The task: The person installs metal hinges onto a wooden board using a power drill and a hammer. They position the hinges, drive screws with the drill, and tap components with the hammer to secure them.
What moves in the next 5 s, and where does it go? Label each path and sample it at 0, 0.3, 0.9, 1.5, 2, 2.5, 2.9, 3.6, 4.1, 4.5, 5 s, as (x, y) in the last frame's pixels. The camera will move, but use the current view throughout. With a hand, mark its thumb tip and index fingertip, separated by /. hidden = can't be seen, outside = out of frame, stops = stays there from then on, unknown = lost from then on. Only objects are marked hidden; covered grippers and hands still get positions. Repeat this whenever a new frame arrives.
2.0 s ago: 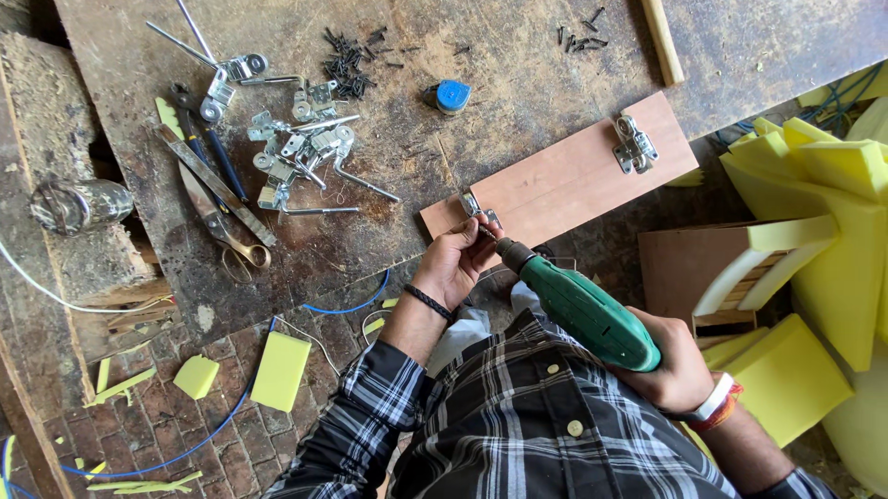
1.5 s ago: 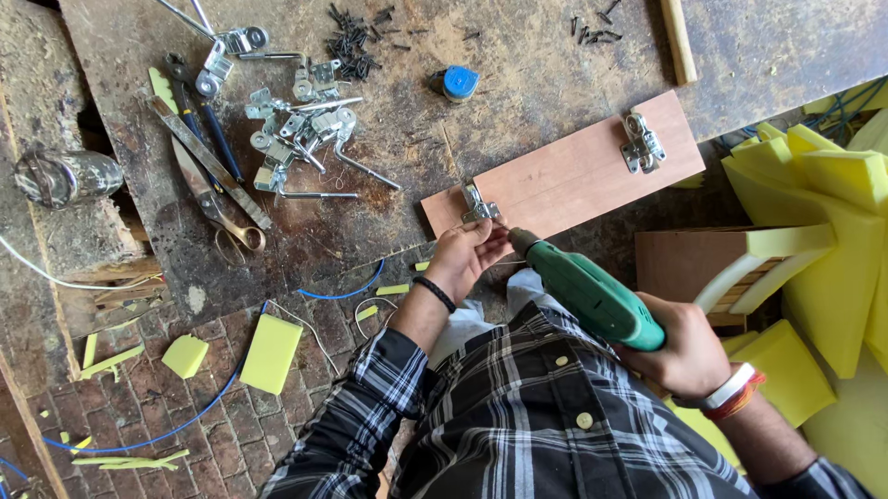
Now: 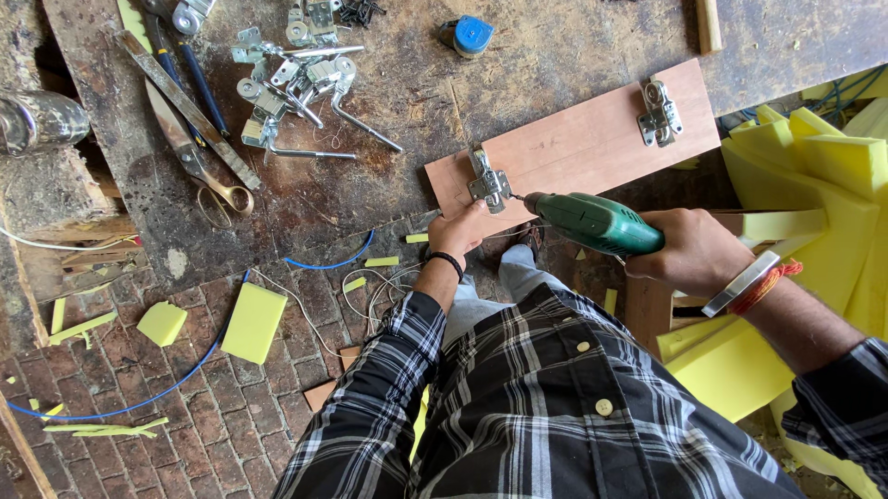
green power drill: (597, 225) (597, 222) (599, 223) (589, 210) (566, 190) (566, 187) (569, 180) (662, 146) (688, 163) (600, 137) (552, 203)
small black screw: hidden hidden hidden hidden hidden hidden hidden hidden hidden (467, 95) (430, 172)
left hand: (481, 202)/(475, 208) (481, 202)/(475, 208) (483, 201)/(476, 211) (484, 201)/(477, 210) (486, 197)/(479, 207) (489, 198)/(481, 207) (483, 200)/(481, 209) (556, 40)/(563, 28) outside/(551, 4) (451, 95)/(460, 95) (415, 169)/(427, 169)
right hand: (626, 267)/(633, 241) (627, 266)/(634, 243) (626, 267)/(634, 245) (625, 246)/(639, 237) (618, 207)/(628, 199) (613, 205)/(620, 193) (618, 203)/(628, 195) (668, 210)/(664, 204) (697, 221)/(688, 215) (635, 196)/(618, 181) (599, 255)/(593, 236)

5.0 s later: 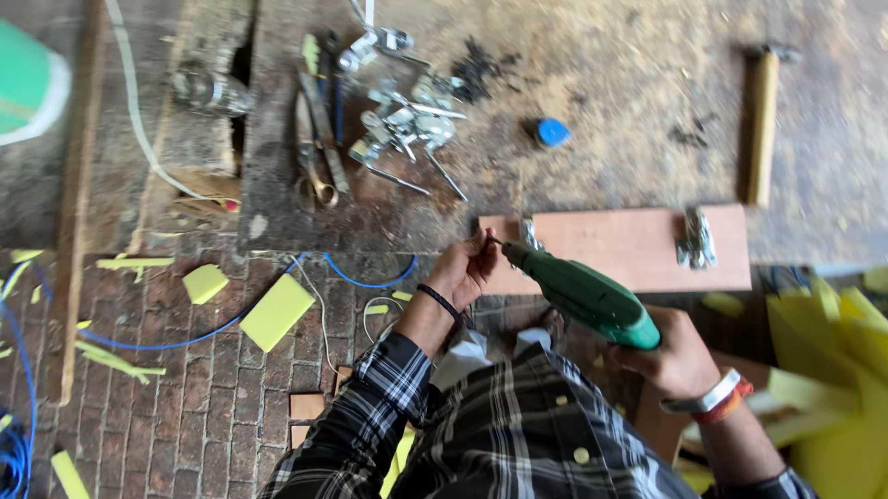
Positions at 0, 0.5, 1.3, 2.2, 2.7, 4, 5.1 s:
green power drill: (588, 297) (607, 374) (589, 360) (586, 327) (575, 300) (573, 294) (741, 328)
wooden board with metal hinges: (613, 249) (613, 249) (613, 249) (613, 249) (625, 273) (626, 272) (596, 256)
small black screw: (490, 238) (531, 298) (527, 291) (526, 281) hidden hidden hidden
left hand: (478, 232)/(488, 235) (523, 288)/(534, 292) (528, 297)/(543, 296) (506, 292)/(511, 292) (502, 268)/(507, 279) (504, 272)/(512, 287) (474, 268)/(476, 272)
right hand: (618, 355)/(617, 337) (622, 432)/(625, 407) (595, 405)/(609, 385) (603, 369)/(613, 355) (600, 334)/(614, 323) (608, 325)/(613, 312) (776, 376)/(778, 375)

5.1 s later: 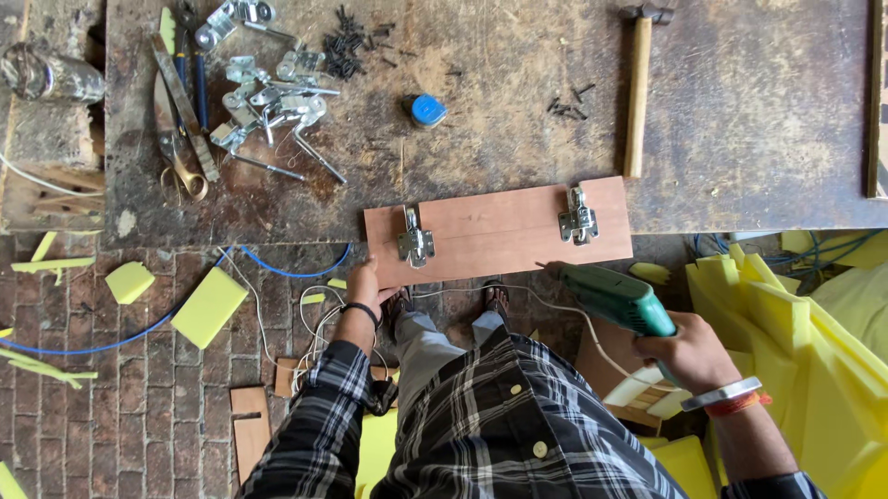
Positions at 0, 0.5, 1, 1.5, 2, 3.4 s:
green power drill: (615, 298) (635, 250) (651, 275) (548, 216) (483, 229) (516, 292)
small black screw: hidden hidden hidden hidden (374, 140) (461, 247)
left hand: (374, 250)/(381, 254) (484, 172)/(486, 160) (540, 112)/(538, 108) (420, 138)/(413, 140) (372, 143)/(369, 138) (455, 245)/(465, 243)
right hand: (641, 344)/(646, 342) (628, 307)/(613, 279) (642, 334)/(626, 298) (558, 276)/(536, 246) (497, 289)/(482, 262) (540, 339)/(547, 326)

